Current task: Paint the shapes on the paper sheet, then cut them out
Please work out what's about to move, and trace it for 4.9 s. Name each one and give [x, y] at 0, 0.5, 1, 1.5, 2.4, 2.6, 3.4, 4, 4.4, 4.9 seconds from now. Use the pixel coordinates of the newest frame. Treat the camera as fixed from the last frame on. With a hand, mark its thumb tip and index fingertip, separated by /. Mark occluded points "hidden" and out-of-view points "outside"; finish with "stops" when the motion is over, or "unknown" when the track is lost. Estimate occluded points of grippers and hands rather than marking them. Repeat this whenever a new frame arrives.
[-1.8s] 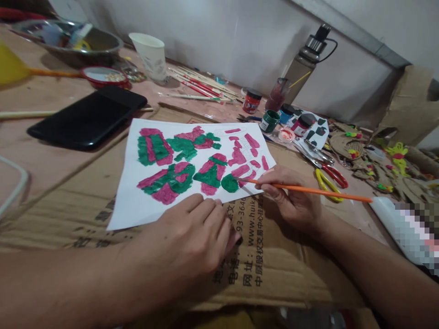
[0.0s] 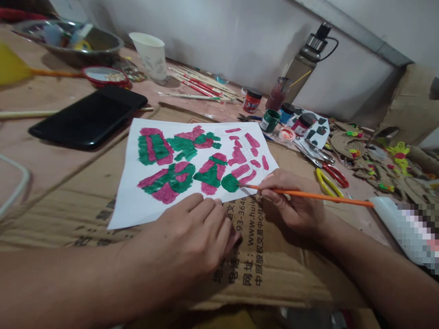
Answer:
orange paintbrush: [306, 195] [316, 198] [307, 182] [303, 182] [305, 177] [310, 177] [300, 172] [310, 174] stops
right hand: [258, 193]/[253, 200] [261, 198]/[258, 204] [266, 189]/[261, 195] [262, 190]/[258, 195] [266, 182]/[263, 188] [267, 180]/[264, 186] [264, 178]/[261, 184] [271, 180]/[264, 186] stops

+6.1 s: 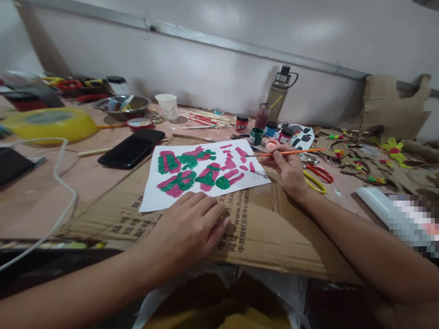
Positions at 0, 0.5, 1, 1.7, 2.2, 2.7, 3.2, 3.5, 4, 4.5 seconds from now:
orange paintbrush: [285, 153] [287, 166] [301, 163] [276, 146] [280, 155] [274, 171] [302, 190] [267, 158] [248, 166] [273, 179]
paper sheet with pink and green shapes: [201, 170] [201, 170] [203, 168] [203, 167] [190, 173] [187, 183] [190, 185] [187, 191] [191, 194] [208, 193]
left hand: [226, 215]/[222, 217] [213, 219]/[213, 209] [183, 202]/[186, 203] [228, 227]/[233, 200] [196, 231]/[208, 207] [172, 247]/[186, 223] [162, 239]/[176, 215] [142, 251]/[167, 228] [132, 244]/[156, 214] [147, 227]/[170, 197]
right hand: [273, 150]/[273, 153] [275, 164]/[274, 166] [286, 163]/[279, 163] [263, 143]/[261, 146] [260, 152]/[256, 157] [257, 169]/[254, 172] [274, 183]/[267, 187] [239, 153]/[237, 159] [231, 167]/[228, 170] [251, 174]/[247, 178]

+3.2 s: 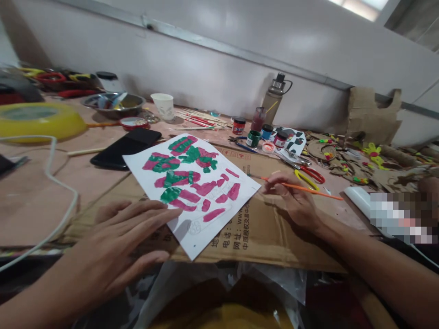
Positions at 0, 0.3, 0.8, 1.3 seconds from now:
orange paintbrush: [300, 188] [267, 159] [249, 167] [273, 179]
paper sheet with pink and green shapes: [191, 186] [188, 192] [193, 195] [210, 193]
left hand: [165, 240]/[177, 216] [144, 253]/[169, 229] [132, 246]/[159, 215] [150, 228]/[177, 197]
right hand: [275, 183]/[268, 187] [243, 154]/[238, 160] [234, 168]/[230, 171] [253, 174]/[248, 179]

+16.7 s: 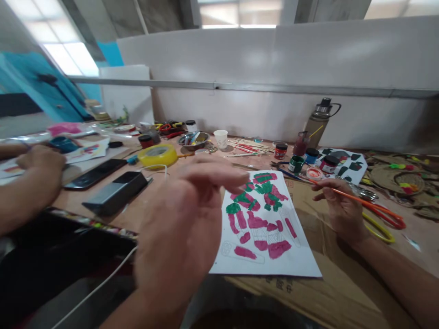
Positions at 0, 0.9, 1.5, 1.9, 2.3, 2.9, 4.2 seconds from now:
orange paintbrush: [340, 192] [344, 196] [342, 195] [345, 197] [346, 195] [337, 181] [330, 186]
left hand: [194, 169]/[245, 164] [268, 167]/[285, 173] [232, 144]/[237, 151] [230, 145]/[234, 153] unknown
right hand: [321, 187]/[315, 188] [321, 189]/[313, 190] [320, 189]/[313, 190] [318, 190]/[311, 191] [317, 189]/[311, 191] [305, 180]/[300, 185] [306, 189]/[302, 198]

